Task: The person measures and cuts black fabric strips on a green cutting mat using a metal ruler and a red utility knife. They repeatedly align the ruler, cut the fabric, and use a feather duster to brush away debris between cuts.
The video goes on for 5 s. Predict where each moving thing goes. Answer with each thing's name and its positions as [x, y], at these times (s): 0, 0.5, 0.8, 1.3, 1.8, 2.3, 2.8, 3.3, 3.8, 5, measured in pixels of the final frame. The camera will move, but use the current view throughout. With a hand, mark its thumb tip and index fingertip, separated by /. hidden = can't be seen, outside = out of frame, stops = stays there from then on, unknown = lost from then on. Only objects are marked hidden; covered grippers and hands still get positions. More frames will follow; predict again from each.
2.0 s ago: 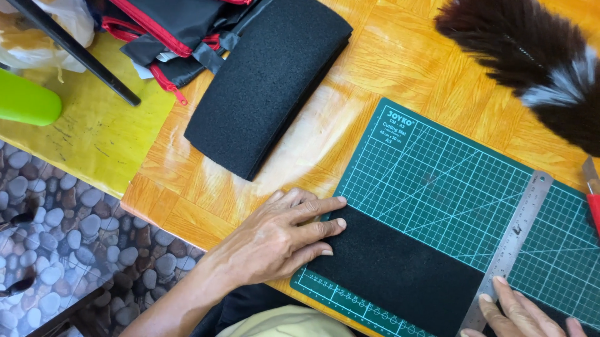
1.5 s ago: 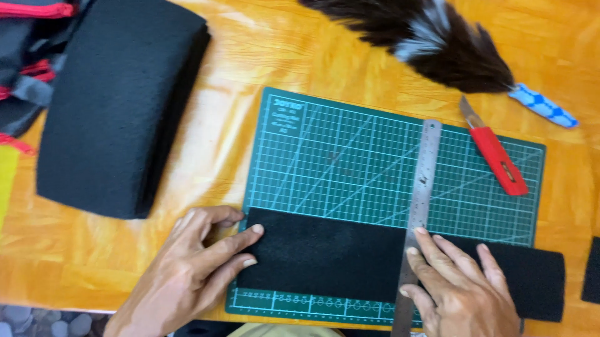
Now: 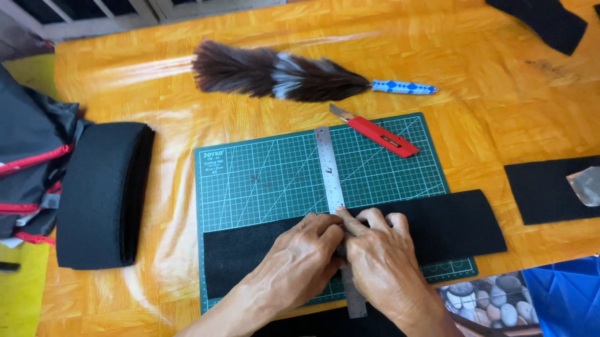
left hand: [336, 258]/[334, 244] [346, 274]/[351, 207] [347, 269]/[349, 205] [355, 279]/[349, 214] [357, 280]/[346, 229] [357, 280]/[347, 229] [355, 280]/[347, 228] [354, 279]/[344, 234] [351, 278]/[342, 228] [350, 282]/[341, 198]
right hand: [346, 253]/[340, 237] [335, 274]/[337, 234] [343, 269]/[342, 238] [370, 320]/[392, 290] [353, 327]/[373, 298] [357, 323]/[367, 297] [360, 324]/[367, 297] [357, 325]/[366, 299] [354, 326]/[367, 303] [354, 325]/[365, 310]

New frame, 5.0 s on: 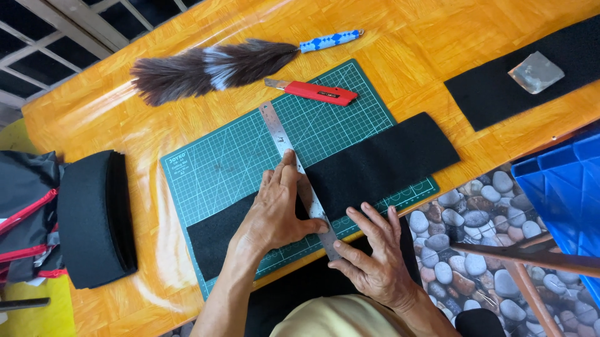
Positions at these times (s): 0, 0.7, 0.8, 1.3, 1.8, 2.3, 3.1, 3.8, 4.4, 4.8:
left hand: [324, 230]/[293, 156] [320, 229]/[302, 184] [320, 229]/[304, 183] [324, 233]/[297, 168] [324, 232]/[301, 177] [325, 231]/[302, 188] [327, 231]/[303, 175] [327, 229]/[293, 163] [325, 228]/[300, 169] [329, 229]/[294, 155]
right hand: [328, 263]/[332, 246] [328, 265]/[335, 240] [329, 263]/[340, 239] [334, 263]/[345, 247] [336, 261]/[344, 247] [337, 261]/[344, 246] [337, 260]/[345, 244] [339, 264]/[346, 248] [328, 249]/[322, 229] [336, 257]/[327, 233]

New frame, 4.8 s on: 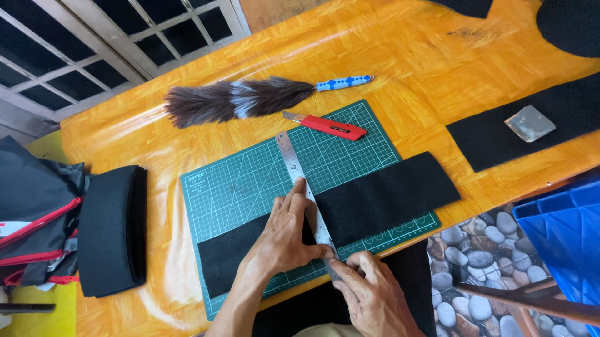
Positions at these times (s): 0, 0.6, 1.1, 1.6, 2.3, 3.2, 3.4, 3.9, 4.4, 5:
red utility knife: [327, 125] [327, 125] [327, 125] [327, 125] [327, 125] [327, 125] [327, 125] [316, 121] [343, 155] [362, 222]
left hand: [330, 255]/[302, 182] [330, 255]/[303, 181] [331, 255]/[306, 186] [331, 255]/[303, 181] [327, 254]/[308, 204] [330, 261]/[307, 195] stops
right hand: [336, 283]/[328, 257] [336, 282]/[329, 258] [336, 281]/[329, 259] [336, 281]/[329, 260] [336, 279]/[328, 261] [328, 288]/[334, 278] [333, 266]/[333, 254] [313, 135]/[313, 117] [337, 140]/[333, 116] [356, 221]/[360, 179]

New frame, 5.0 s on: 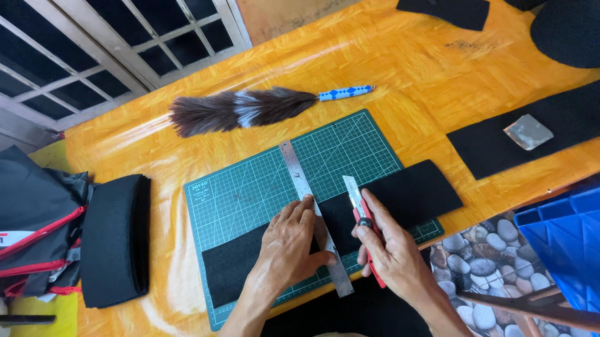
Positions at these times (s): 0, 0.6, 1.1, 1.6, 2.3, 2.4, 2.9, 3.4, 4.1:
red utility knife: [366, 229] [348, 130] [338, 135] stops
left hand: [334, 264]/[312, 206] [334, 262]/[313, 205] [336, 261]/[317, 221] stops
right hand: [359, 229]/[363, 187] [341, 126]/[355, 118] [331, 132]/[345, 125] [330, 132]/[343, 126] [330, 133]/[343, 129] [330, 133]/[343, 128] [331, 133]/[344, 127] [331, 134]/[344, 131] [332, 134]/[345, 132]

